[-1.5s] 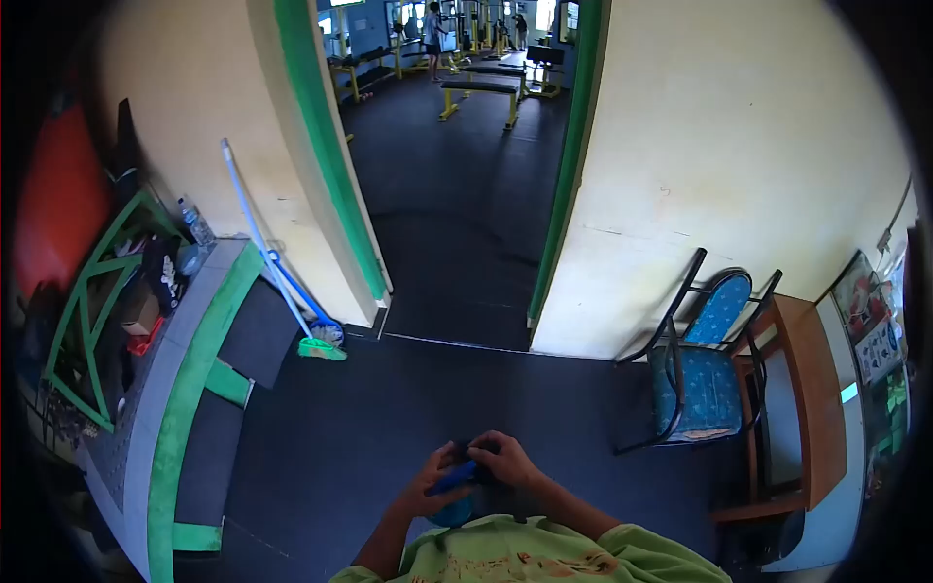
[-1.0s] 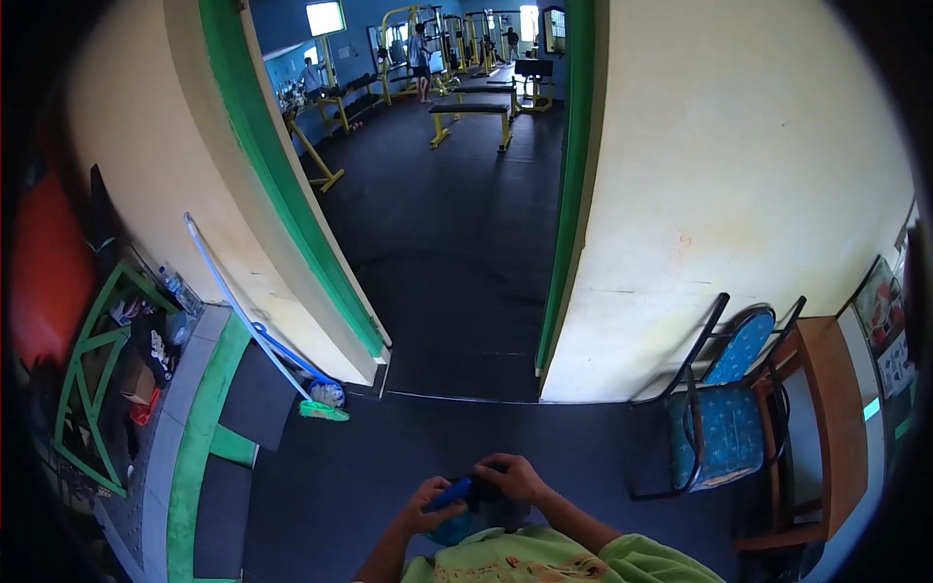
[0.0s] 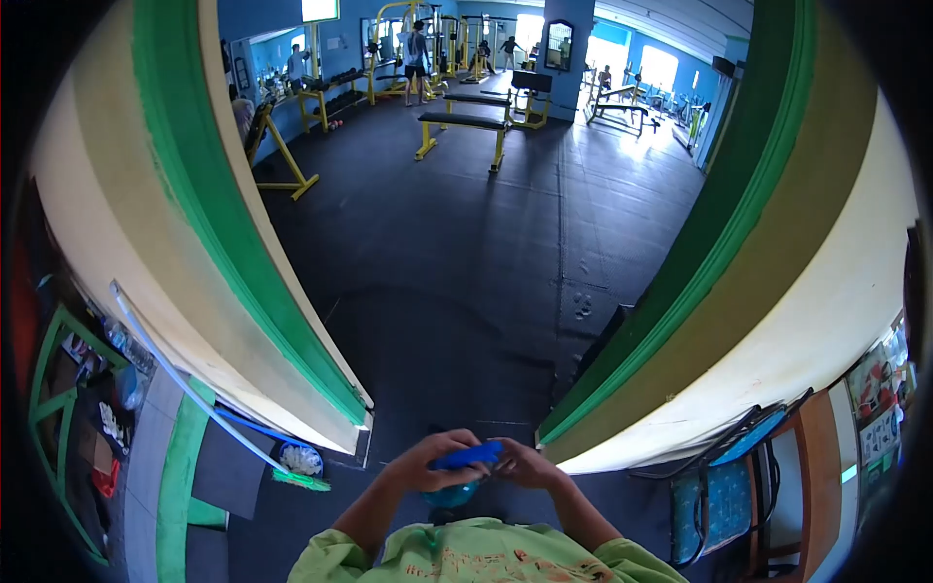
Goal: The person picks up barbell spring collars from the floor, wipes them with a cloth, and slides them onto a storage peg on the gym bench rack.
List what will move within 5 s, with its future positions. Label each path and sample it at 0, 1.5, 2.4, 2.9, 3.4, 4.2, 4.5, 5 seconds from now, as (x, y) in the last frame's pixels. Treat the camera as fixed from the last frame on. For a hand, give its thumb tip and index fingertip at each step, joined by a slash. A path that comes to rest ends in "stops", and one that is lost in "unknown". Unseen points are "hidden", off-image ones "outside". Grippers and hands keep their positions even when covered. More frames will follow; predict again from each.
blue spray bottle: (453, 478) (462, 221) (473, 151) (485, 145) (493, 122) (480, 110) (459, 103) (435, 94)
blue and grey cloth: (493, 462) (498, 209) (496, 158) (501, 145) (510, 127) (487, 110) (487, 91) (450, 100)
left hand: (475, 474)/(482, 469) (477, 220)/(484, 220) (483, 147)/(475, 152) (491, 142)/(487, 140) (499, 123)/(501, 118) (487, 109)/(486, 107) (467, 100)/(463, 102) (441, 91)/(436, 95)
right hand: (492, 474)/(487, 454) (493, 210)/(491, 211) (486, 159)/(486, 157) (491, 143)/(491, 142) (500, 128)/(504, 125) (481, 110)/(482, 110) (481, 92)/(483, 90) (445, 101)/(446, 99)

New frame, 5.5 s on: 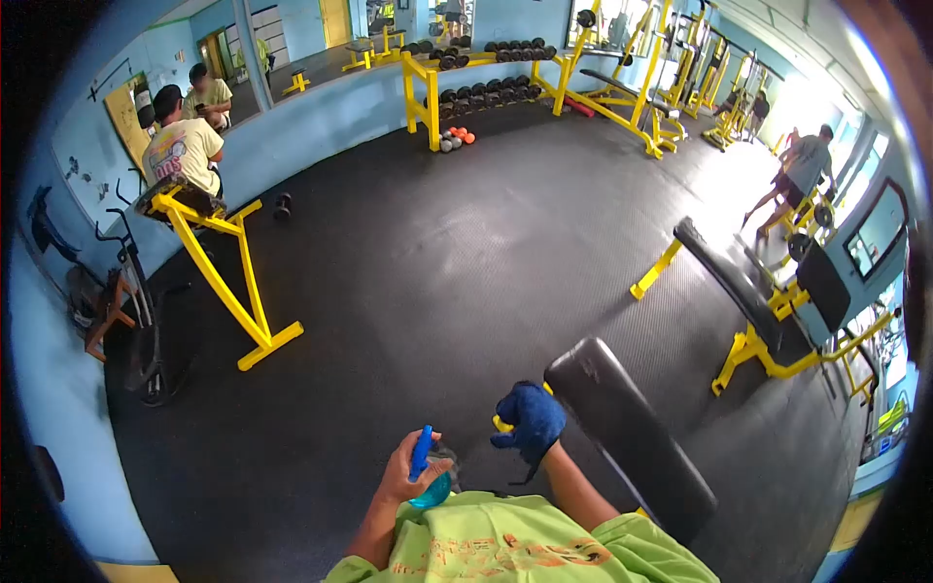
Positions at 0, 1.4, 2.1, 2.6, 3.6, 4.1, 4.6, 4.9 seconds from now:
blue spray bottle: (426, 475) (467, 128) (514, 92) (536, 76) (554, 69) (567, 70) (565, 99) (557, 113)
blue and grey cloth: (531, 420) (519, 135) (547, 83) (552, 77) (575, 74) (583, 71) (575, 104) (562, 111)
left hand: (451, 466)/(435, 439) (483, 107)/(478, 109) (526, 78)/(521, 78) (543, 65)/(543, 64) (559, 60)/(556, 59) (571, 63)/(569, 63) (569, 94)/(569, 94) (561, 107)/(560, 108)
right hand: (505, 434)/(512, 417) (507, 133)/(511, 136) (542, 82)/(542, 83) (546, 76)/(546, 76) (572, 73)/(572, 75) (580, 70)/(579, 71) (573, 103)/(572, 103) (562, 110)/(562, 112)

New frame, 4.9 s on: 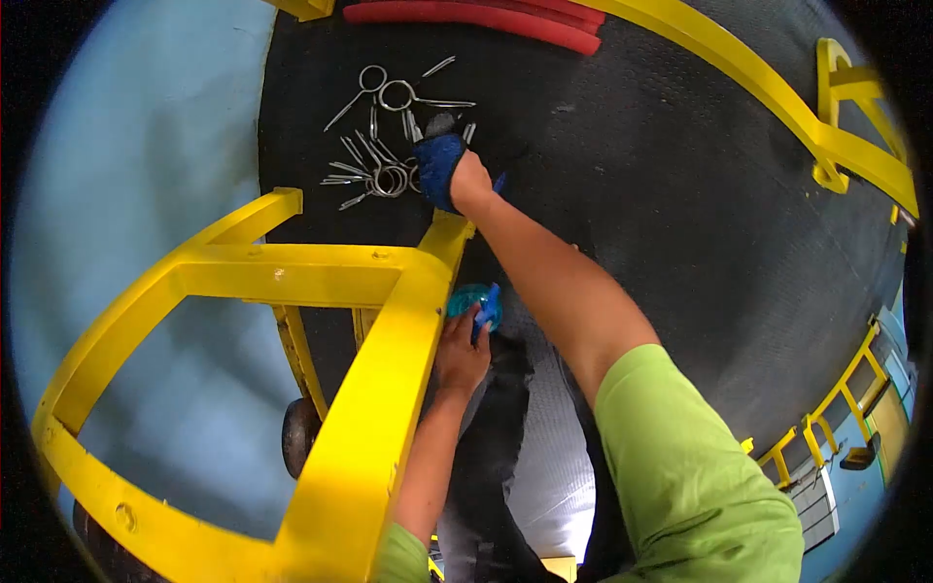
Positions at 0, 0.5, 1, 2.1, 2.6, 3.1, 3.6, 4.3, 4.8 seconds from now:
blue spray bottle: (475, 308) (451, 286) stops
blue and grey cloth: (440, 163) (503, 207) hidden hidden hidden hidden hidden hidden hidden
metal spring collar: (466, 138) (479, 252) hidden hidden hidden hidden hidden hidden hidden
left hand: (486, 326)/(474, 305) (460, 335)/(437, 309) unknown
right hand: (436, 168)/(439, 164) (510, 186)/(491, 186) unknown

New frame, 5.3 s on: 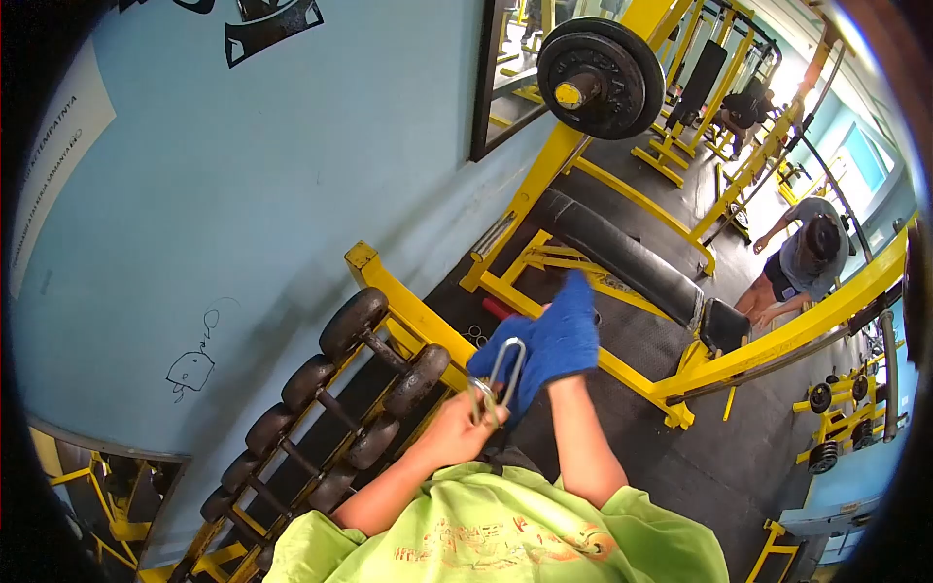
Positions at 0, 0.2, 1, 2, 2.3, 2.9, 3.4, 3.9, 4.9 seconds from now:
blue and grey cloth: (547, 343) (520, 373) (495, 408) (543, 365) (488, 351) (472, 369) (486, 357) (530, 375) (515, 374)
metal spring collar: (496, 386) (463, 368) (452, 346) (440, 353) (450, 355) (447, 359) (460, 353) (448, 391) (432, 378)
left hand: (502, 412)/(498, 393) (461, 356)/(470, 337) (441, 329)/(472, 345) (442, 338)/(456, 353) (489, 371)/(475, 368) (472, 391)/(452, 375) (482, 397)/(449, 376) (432, 416)/(426, 397) (413, 344)/(441, 337)
right hand: (532, 316)/(544, 311) (494, 367)/(493, 342) (457, 404)/(461, 365) (532, 356)/(539, 320) (471, 339)/(479, 323) (458, 359)/(451, 350) (464, 378)/(468, 357) (543, 339)/(542, 333) (498, 388)/(497, 375)

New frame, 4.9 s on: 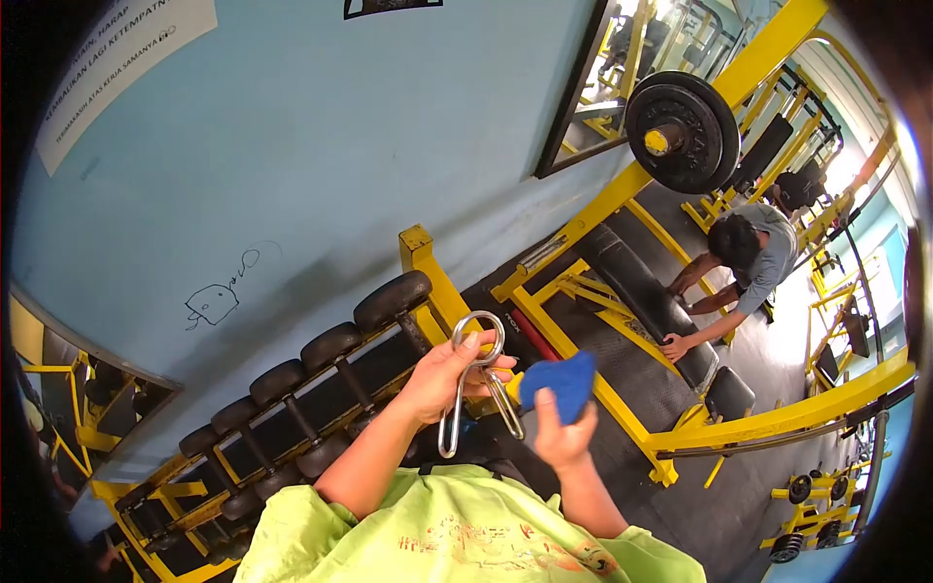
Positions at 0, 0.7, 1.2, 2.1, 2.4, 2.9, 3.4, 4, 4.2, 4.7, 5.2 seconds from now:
blue and grey cloth: (558, 385) (517, 402) (520, 405) (514, 337) (516, 339) (498, 361) (497, 374) (519, 370) (517, 360) (517, 359) (514, 351)
metal spring collar: (478, 370) (501, 384) (505, 391) (552, 304) (555, 299) (522, 276) (523, 273) (561, 248) stops
left hand: (472, 334)/(495, 334) (516, 357)/(529, 366) (497, 363)/(521, 370) (515, 310)/(514, 310) (515, 319)/(513, 319) (501, 356)/(500, 364) (513, 369)/(510, 376) (537, 368)/(532, 370) (535, 358)/(531, 356) (516, 355)/(512, 355) (517, 350)/(508, 351)
right hand: (539, 394)/(542, 382) (508, 415)/(509, 404) (532, 391)/(523, 381) (549, 343)/(551, 328) (552, 334)/(554, 326) (529, 299)/(534, 296) (523, 292)/(528, 290) (554, 259)/(556, 256) (555, 269)/(564, 267) (496, 381)/(501, 374) (488, 380)/(489, 372)

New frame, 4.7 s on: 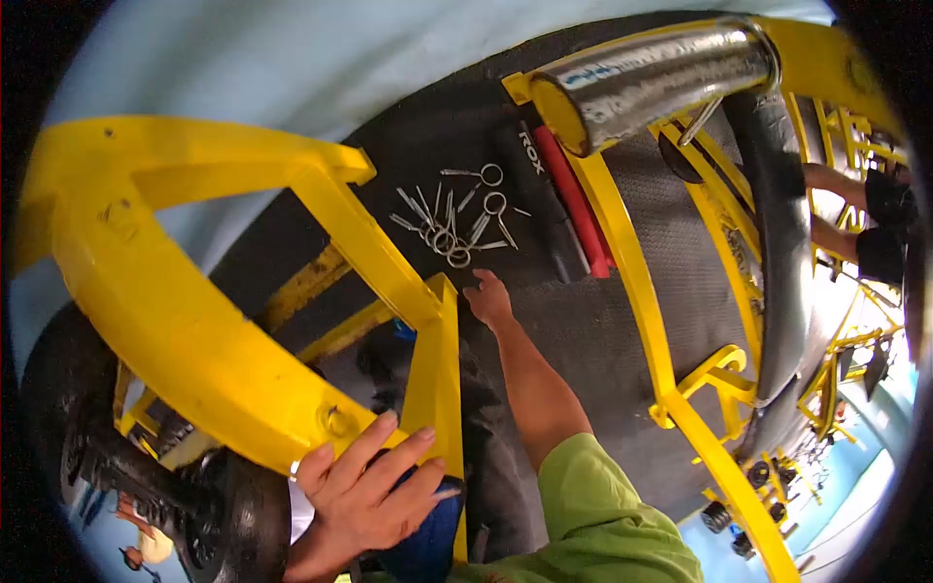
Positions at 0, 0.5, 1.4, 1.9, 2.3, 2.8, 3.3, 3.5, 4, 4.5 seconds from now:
blue and grey cloth: (424, 533) (434, 481) (432, 576) hidden outside hidden hidden hidden hidden hidden
metal spring collar: (466, 251) (477, 243) (538, 407) hidden hidden hidden hidden hidden hidden hidden
left hand: (438, 487)/(431, 473) (444, 480)/(420, 454) (442, 534)/(437, 519) unknown
right hand: (467, 288)/(481, 267) (463, 259)/(468, 240) (574, 390)/(578, 388) unknown

